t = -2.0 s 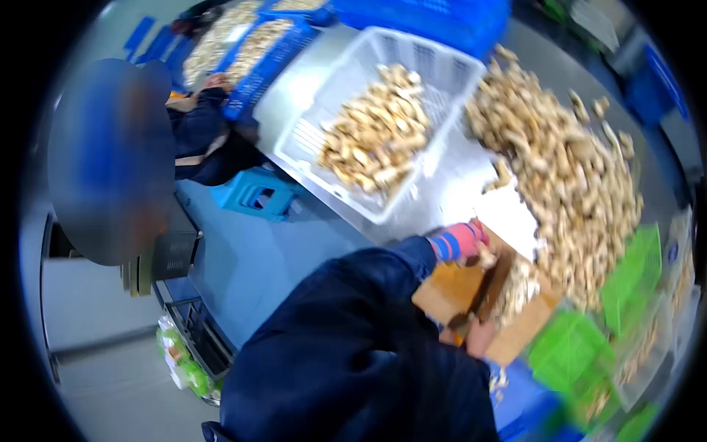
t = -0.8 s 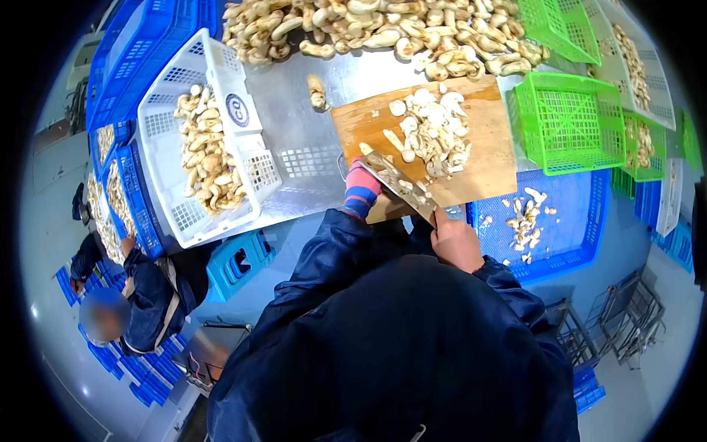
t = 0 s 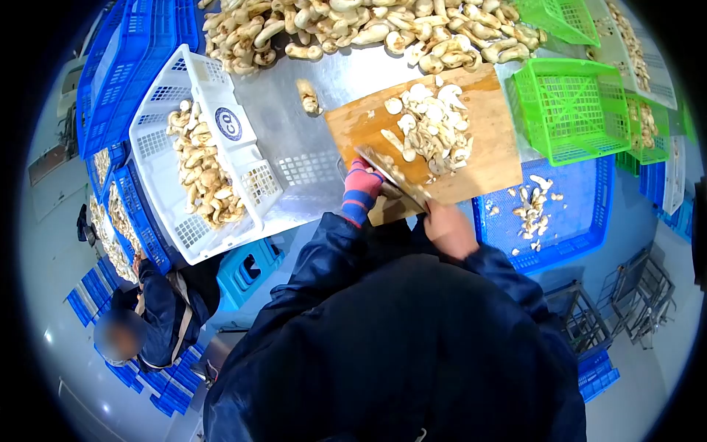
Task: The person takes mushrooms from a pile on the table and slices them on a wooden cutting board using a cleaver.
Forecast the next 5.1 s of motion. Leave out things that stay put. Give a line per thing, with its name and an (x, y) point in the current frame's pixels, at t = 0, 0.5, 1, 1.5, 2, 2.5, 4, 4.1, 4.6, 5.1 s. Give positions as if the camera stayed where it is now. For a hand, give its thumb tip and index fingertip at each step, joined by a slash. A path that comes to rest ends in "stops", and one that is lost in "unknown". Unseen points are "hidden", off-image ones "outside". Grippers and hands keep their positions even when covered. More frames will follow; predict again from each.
cleaver: (393, 179) (401, 140) (394, 143) (416, 142) (399, 165) (397, 146) (386, 156) (381, 158) (392, 185) (398, 134)
pale mushrooms: (368, 158) (318, 186) hidden hidden hidden hidden hidden hidden hidden hidden
thick-stemmed mushroom: (308, 97) (308, 97) (298, 92) (329, 131) (366, 149) (378, 143) (600, 97) stops
pale mushroom: (303, 51) (303, 51) (303, 51) (303, 51) (303, 51) (303, 51) (379, 162) stops
left hand: (385, 171)/(372, 165) (309, 199)/(318, 170) (320, 118)/(298, 92) (306, 155)/(325, 133) (348, 165)/(359, 160) (347, 164)/(363, 145) (372, 158)/(363, 152) (376, 161)/(365, 154) stops
right hand: (429, 216)/(429, 205) (429, 182)/(428, 174) (425, 186)/(425, 176) (439, 188)/(442, 184) (426, 209)/(427, 203) (421, 180)/(423, 177) (411, 199)/(412, 193) (410, 203)/(412, 195) (423, 241)/(426, 227) (424, 174)/(425, 171)

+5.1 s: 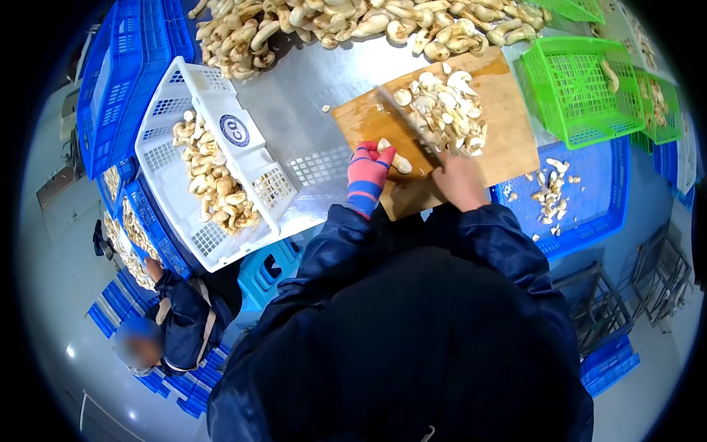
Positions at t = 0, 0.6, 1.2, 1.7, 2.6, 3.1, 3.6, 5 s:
cleaver: (410, 126) (413, 127) (406, 133) (401, 149) (391, 167) (396, 172) (412, 132) (402, 144)
long pale mushroom: hidden hidden (365, 136) (381, 149) (378, 162) (381, 165) (377, 168) hidden
curved mushroom: hidden hidden (345, 85) (345, 85) (345, 85) (345, 85) (345, 85) (374, 142)
left hand: (392, 151)/(379, 148) (251, 53)/(233, 46) (362, 143)/(362, 139) (388, 160)/(375, 150) (386, 163)/(376, 153) (391, 162)/(379, 154) (371, 184)/(379, 165) (374, 154)/(357, 142)
right hand: (440, 166)/(441, 163) (441, 173)/(442, 163) (434, 181)/(440, 177) (432, 194)/(435, 188) (431, 206)/(433, 197) (436, 213)/(436, 203) (442, 177)/(442, 167) (435, 191)/(437, 184)

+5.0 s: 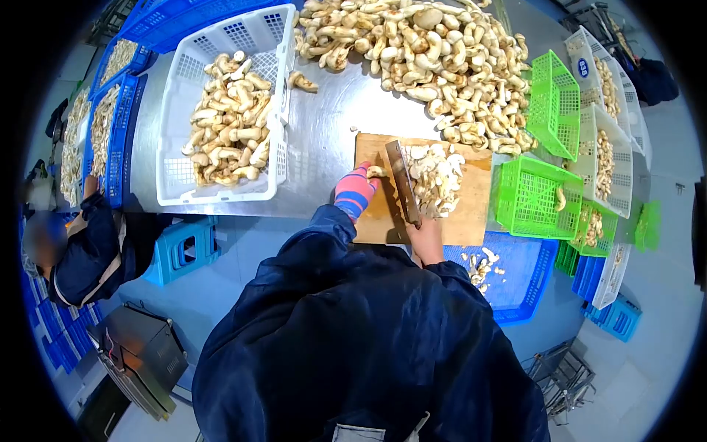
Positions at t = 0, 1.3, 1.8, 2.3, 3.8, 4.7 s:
cleaver: (403, 182) (396, 205) (391, 185) (399, 209) (409, 179) (414, 193)
curved mushroom: (377, 172) (376, 188) (377, 190) (373, 184) hidden hidden
short brownish mushroom: (303, 82) (303, 82) (303, 82) (303, 82) (386, 146) (385, 180)
left hand: (376, 180)/(366, 165) (377, 196)/(378, 192) (385, 188)/(383, 185) (374, 200)/(379, 192) (392, 154)/(383, 148) (379, 194)/(377, 178)
right hand: (412, 225)/(413, 222) (414, 248)/(419, 244) (411, 224)/(414, 220) (421, 255)/(424, 251) (420, 215)/(422, 210) (427, 234)/(426, 230)

